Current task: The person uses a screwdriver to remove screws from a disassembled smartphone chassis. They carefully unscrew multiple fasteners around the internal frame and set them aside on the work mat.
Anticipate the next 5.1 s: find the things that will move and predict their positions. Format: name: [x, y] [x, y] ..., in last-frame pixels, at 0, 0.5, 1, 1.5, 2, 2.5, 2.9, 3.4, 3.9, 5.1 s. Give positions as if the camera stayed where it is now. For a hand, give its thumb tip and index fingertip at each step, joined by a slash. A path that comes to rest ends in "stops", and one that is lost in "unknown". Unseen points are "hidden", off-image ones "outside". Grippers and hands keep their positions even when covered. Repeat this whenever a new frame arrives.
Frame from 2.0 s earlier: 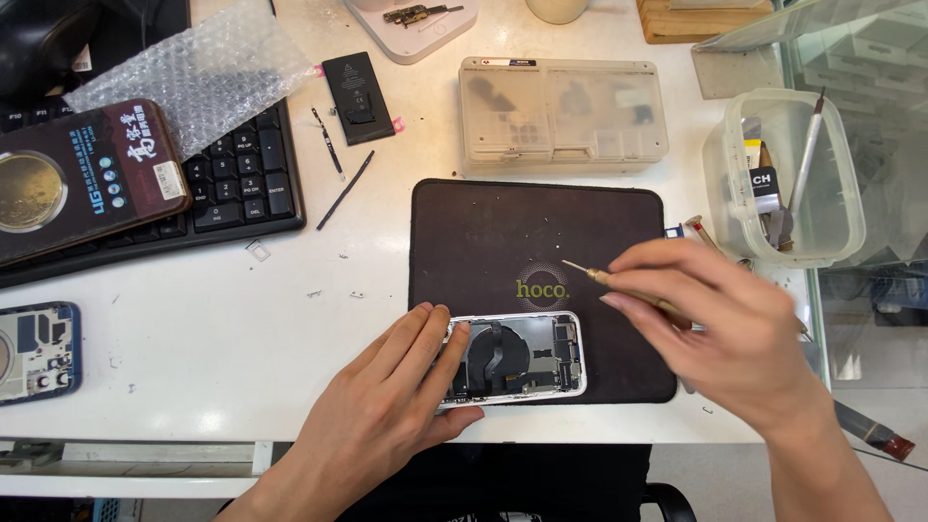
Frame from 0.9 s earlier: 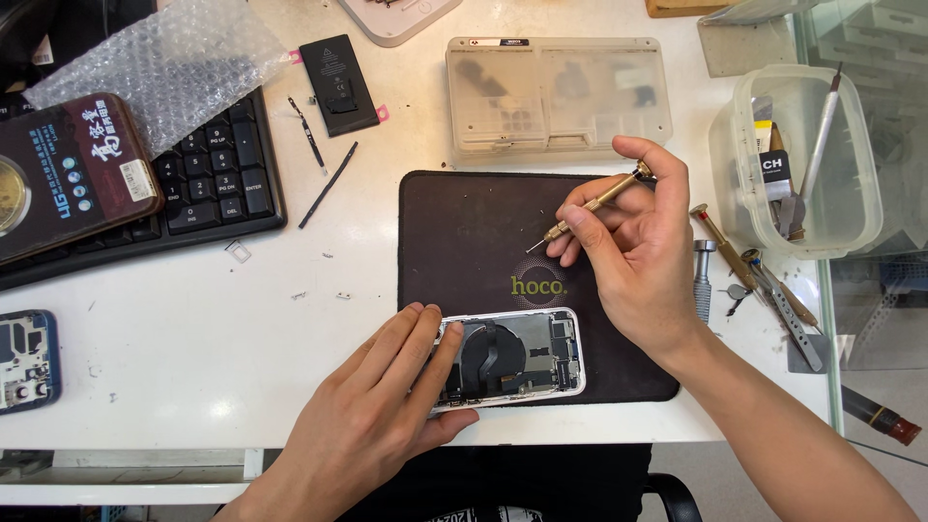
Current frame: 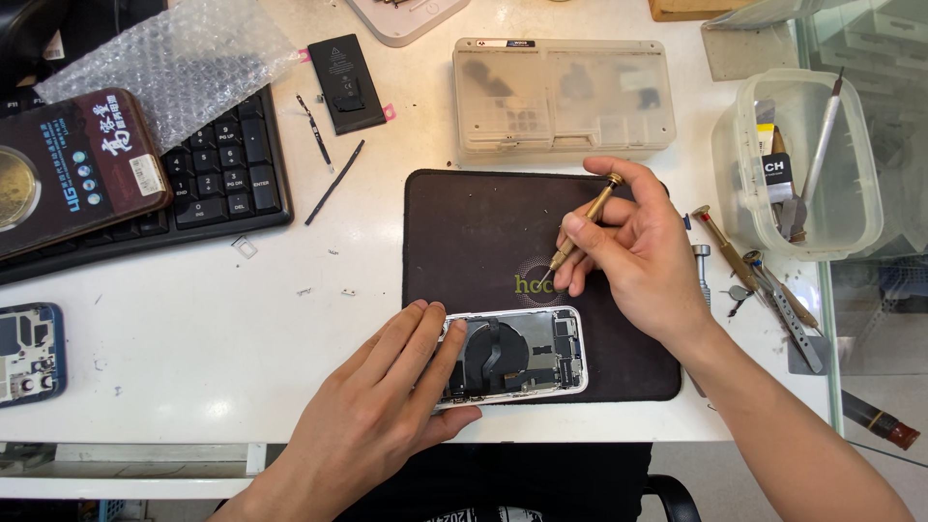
gold precision screwdriver: [583, 228] [582, 226] [585, 225] [586, 226] [613, 378] [503, 376] [497, 369] stops
left hand: [476, 419]/[451, 334] [475, 423]/[451, 339] [474, 421]/[452, 336] [475, 422]/[453, 337] [480, 416]/[455, 329] [479, 419]/[457, 332] [485, 418]/[460, 330] [486, 419]/[461, 331] [481, 420]/[459, 331] [479, 439]/[461, 337]
right hand: [575, 223]/[584, 166] [576, 218]/[589, 161] [581, 218]/[592, 160] [580, 219]/[595, 161] [599, 383]/[645, 404] [510, 415]/[513, 427] [509, 406]/[501, 406] [508, 403]/[497, 397] [496, 406]/[488, 400] [504, 421]/[491, 376]

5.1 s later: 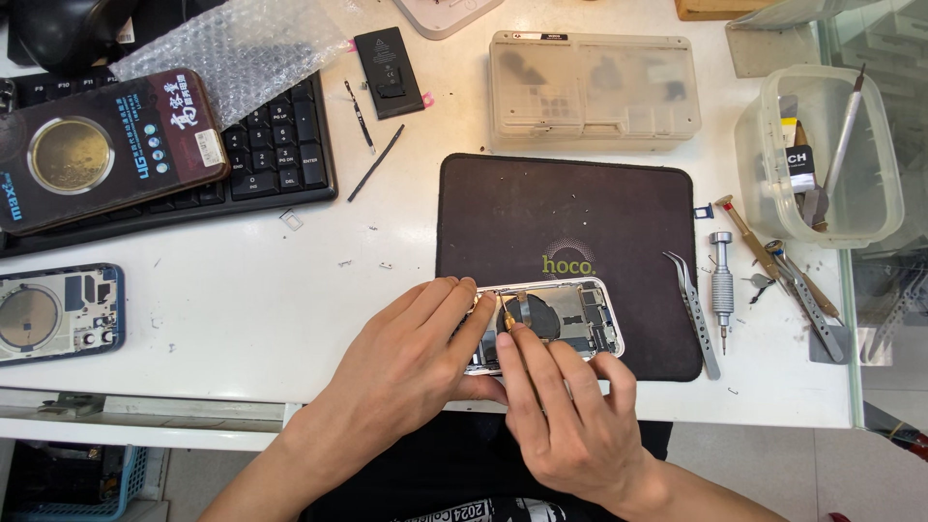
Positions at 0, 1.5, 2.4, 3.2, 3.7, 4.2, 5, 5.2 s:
gold precision screwdriver: [513, 334] [555, 319] [547, 317] [547, 316] [547, 321] [530, 359] [517, 335] [517, 334]
left hand: [496, 398]/[482, 302] [489, 355]/[475, 295] [484, 347]/[477, 298] [483, 350]/[476, 300] [497, 379]/[475, 303] stops
right hand: [520, 383]/[509, 340] [564, 313]/[573, 259] [551, 311]/[565, 257] [552, 313]/[564, 258] [554, 315]/[562, 261] [531, 385]/[550, 384] [523, 372]/[519, 365] [522, 371]/[519, 359]

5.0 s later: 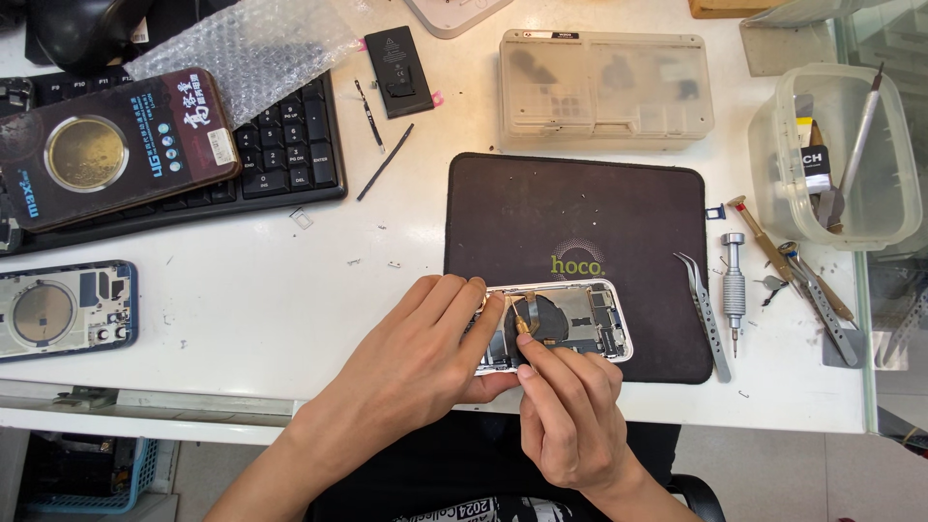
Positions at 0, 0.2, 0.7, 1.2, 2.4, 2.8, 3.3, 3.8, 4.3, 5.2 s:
gold precision screwdriver: [526, 338] [526, 336] [525, 334] [525, 333] [527, 360] stops
right hand: [532, 374]/[528, 368] [531, 374]/[528, 362] [531, 369]/[528, 359] [532, 369]/[525, 355] [520, 382]/[508, 348] [513, 383]/[508, 348] [511, 382]/[507, 343] [513, 391]/[504, 346] [515, 385]/[512, 340] [520, 380]/[514, 334]

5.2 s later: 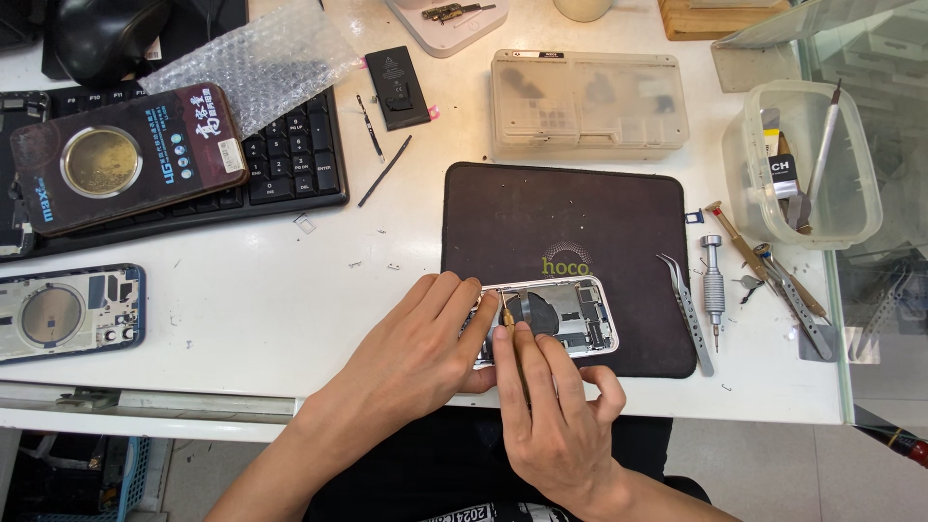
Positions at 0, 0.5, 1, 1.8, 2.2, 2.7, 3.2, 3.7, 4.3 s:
gold precision screwdriver: [516, 352] [517, 346] [513, 353] [515, 350] [514, 346] [603, 344] [641, 191] [612, 192] [591, 220]
left hand: [493, 382]/[484, 297] [498, 378]/[483, 297] [489, 383]/[482, 296] [492, 379]/[480, 297] [495, 378]/[483, 299] [502, 379]/[480, 296] [509, 376]/[507, 296] [509, 350]/[497, 277] [496, 304]/[490, 289]
right hand: [514, 372]/[507, 327] [519, 373]/[513, 328] [506, 376]/[501, 335] [515, 367]/[508, 329] [515, 366]/[509, 330] [641, 379]/[656, 339] [649, 188]/[669, 136] [609, 194]/[630, 141] [599, 209]/[604, 170]

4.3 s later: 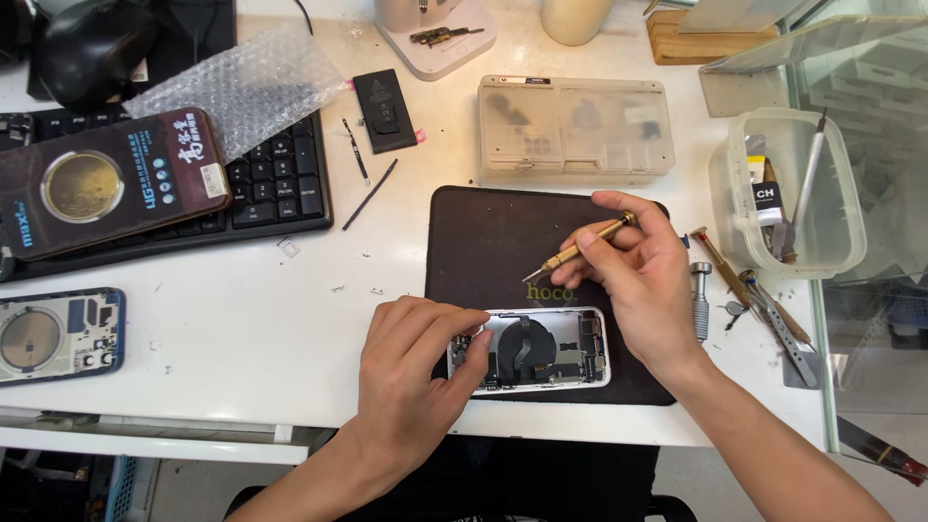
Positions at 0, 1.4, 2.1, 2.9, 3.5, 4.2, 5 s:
gold precision screwdriver: [581, 246] [581, 249] [580, 252] [579, 253] [542, 392] [516, 384] [517, 380]
left hand: [485, 334]/[479, 320] [479, 336]/[474, 328] [480, 338]/[475, 330] [478, 343]/[472, 315] [476, 412]/[469, 317] [478, 411]/[461, 316] [483, 411]/[466, 316]
right hand: [589, 236]/[594, 196] [578, 241]/[595, 201] [578, 241]/[592, 201] [576, 244]/[592, 203] [545, 410]/[553, 418] [512, 401]/[505, 391] [509, 393]/[507, 380]

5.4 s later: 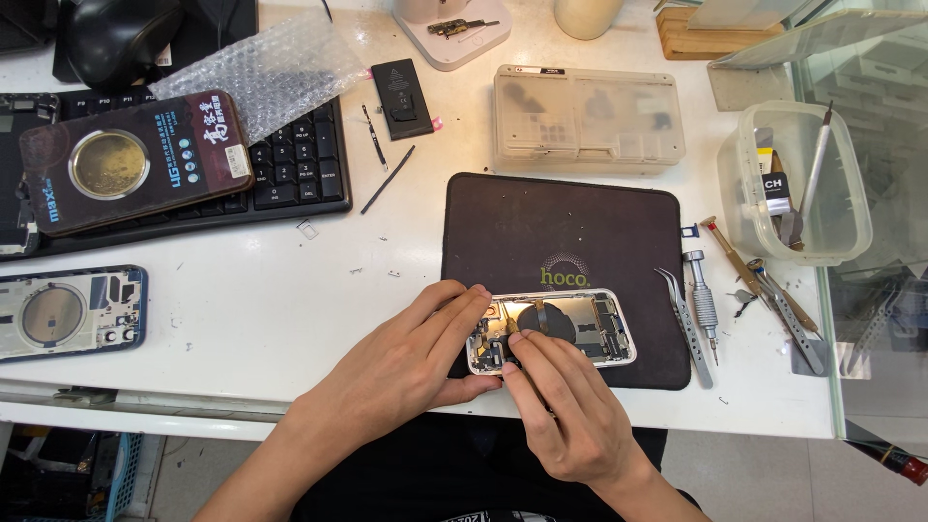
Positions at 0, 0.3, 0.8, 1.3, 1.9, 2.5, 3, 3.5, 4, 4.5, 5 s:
gold precision screwdriver: [522, 357] [521, 356] [521, 356] [519, 356] [521, 356] [524, 358] [524, 356] [677, 296] [657, 282] stops
right hand: [514, 382]/[510, 362] [516, 381]/[513, 358] [513, 382]/[510, 360] [506, 389]/[505, 365] [513, 383]/[510, 361] [518, 377]/[513, 360] [520, 378]/[516, 361] [680, 292]/[695, 266] [657, 282]/[677, 250] stops

